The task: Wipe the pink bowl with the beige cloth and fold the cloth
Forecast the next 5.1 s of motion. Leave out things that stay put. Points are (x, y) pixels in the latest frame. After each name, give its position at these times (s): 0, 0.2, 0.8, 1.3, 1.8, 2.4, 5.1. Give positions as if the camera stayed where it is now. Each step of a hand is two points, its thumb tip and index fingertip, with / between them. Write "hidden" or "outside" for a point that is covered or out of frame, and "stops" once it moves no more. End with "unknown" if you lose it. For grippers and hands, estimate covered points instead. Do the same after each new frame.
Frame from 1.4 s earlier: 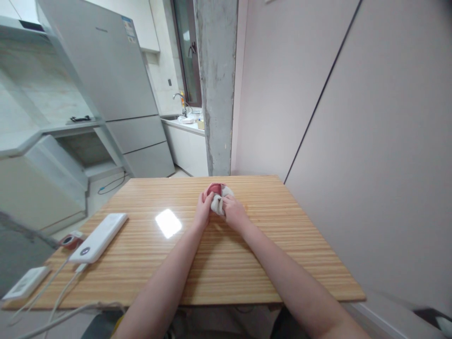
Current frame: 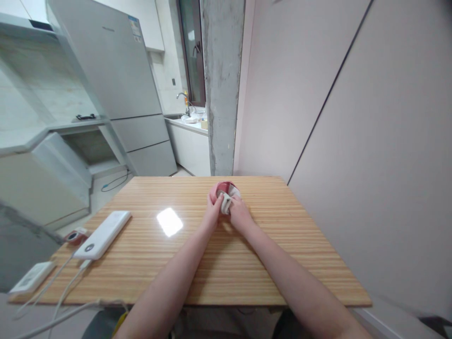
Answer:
pink bowl: (223, 191) (216, 192) (222, 189) (219, 189) (220, 191) (224, 202) (221, 204)
left hand: (221, 193)/(215, 188) (214, 190)/(210, 187) (220, 193)/(208, 185) (218, 191)/(210, 186) (216, 189)/(214, 187) (219, 192)/(220, 190) (216, 190)/(226, 191)
right hand: (226, 207)/(221, 203) (223, 209)/(218, 208) (226, 206)/(221, 205) (224, 206)/(218, 205) (226, 208)/(219, 207) (240, 198)/(230, 188) (228, 205)/(228, 204)

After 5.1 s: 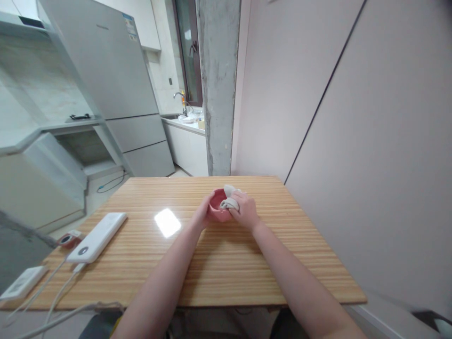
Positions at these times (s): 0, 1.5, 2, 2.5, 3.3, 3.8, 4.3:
beige cloth: (230, 200) (228, 200) (230, 199) (231, 199) (227, 199) (226, 201) (239, 189)
left hand: (214, 190)/(224, 192) (213, 189)/(222, 192) (215, 189)/(224, 190) (211, 188)/(222, 191) (216, 192)/(219, 190) (215, 193)/(218, 192) (211, 190)/(213, 188)
right hand: (226, 205)/(227, 205) (223, 206)/(227, 205) (223, 207)/(227, 205) (224, 206)/(227, 205) (223, 207)/(224, 204) (220, 210)/(220, 205) (241, 193)/(244, 180)

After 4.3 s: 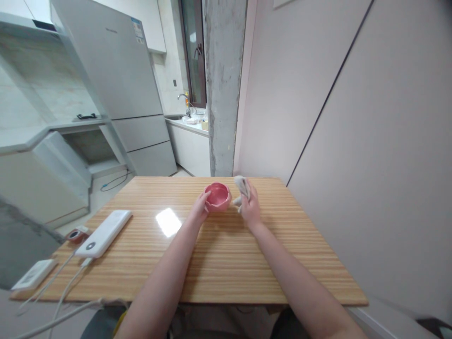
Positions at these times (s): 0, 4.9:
right hand: (243, 194)/(246, 181) (243, 191)/(236, 193)

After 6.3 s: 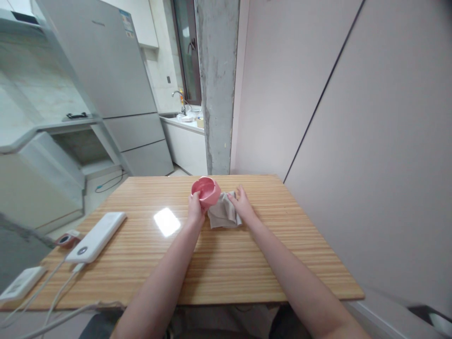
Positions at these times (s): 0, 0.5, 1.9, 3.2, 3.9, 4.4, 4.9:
pink bowl: (206, 191) (254, 180) (272, 188) stops
beige cloth: (224, 211) (226, 210) (219, 203) (213, 200) (212, 203) (215, 209) (278, 226)
left hand: (200, 192)/(201, 188) (230, 206)/(227, 203) unknown
right hand: (225, 195)/(227, 189) (246, 189)/(255, 185) (236, 209)/(235, 205) (240, 203)/(238, 193) (226, 207)/(225, 202) (219, 206)/(216, 200) (268, 224)/(274, 220)

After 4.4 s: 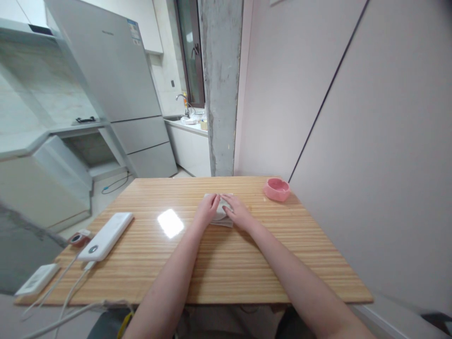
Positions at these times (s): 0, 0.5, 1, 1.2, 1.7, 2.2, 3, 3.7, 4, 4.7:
pink bowl: (277, 189) (277, 189) (277, 189) (277, 189) (277, 189) (277, 189) (226, 195) (155, 195) stops
beige cloth: (220, 210) (283, 228) (293, 229) (293, 229) (293, 229) (293, 229) (293, 229) (295, 229) (279, 227) (154, 235)
left hand: (219, 197)/(221, 203) (222, 203)/(221, 211) (226, 212)/(229, 211) (223, 212)/(227, 210) (223, 212)/(227, 210) (228, 210)/(229, 213) (227, 209)/(226, 204) (163, 201)/(158, 198) (168, 199)/(159, 190) (143, 222)/(146, 210)
right hand: (224, 208)/(220, 201) (273, 226)/(279, 222) (217, 204)/(214, 203) (215, 206)/(212, 206) (216, 207)/(213, 206) (237, 191)/(239, 179) (229, 207)/(226, 203) (264, 221)/(264, 221) (247, 218)/(248, 217) (222, 207)/(226, 211)

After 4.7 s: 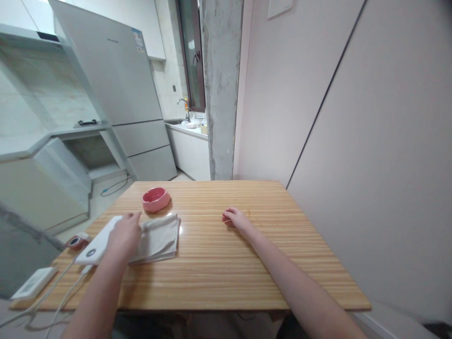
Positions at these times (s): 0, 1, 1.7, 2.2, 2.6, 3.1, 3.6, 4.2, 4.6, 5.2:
pink bowl: (156, 200) (156, 200) (156, 200) (156, 200) (157, 198) (225, 203) (227, 207) (229, 203) (229, 203) (218, 205)
beige cloth: (153, 238) (142, 240) (142, 240) (142, 240) (142, 240) (142, 240) (142, 240) (172, 238) (226, 223) (229, 202)
left hand: (142, 225)/(146, 213) (232, 212)/(236, 209) (231, 218)/(236, 214) (220, 209)/(224, 208) (169, 199)/(161, 198) (227, 214)/(225, 208) (207, 206)/(204, 195) (168, 228)/(156, 213) (218, 194)/(217, 186) (220, 204)/(222, 201)

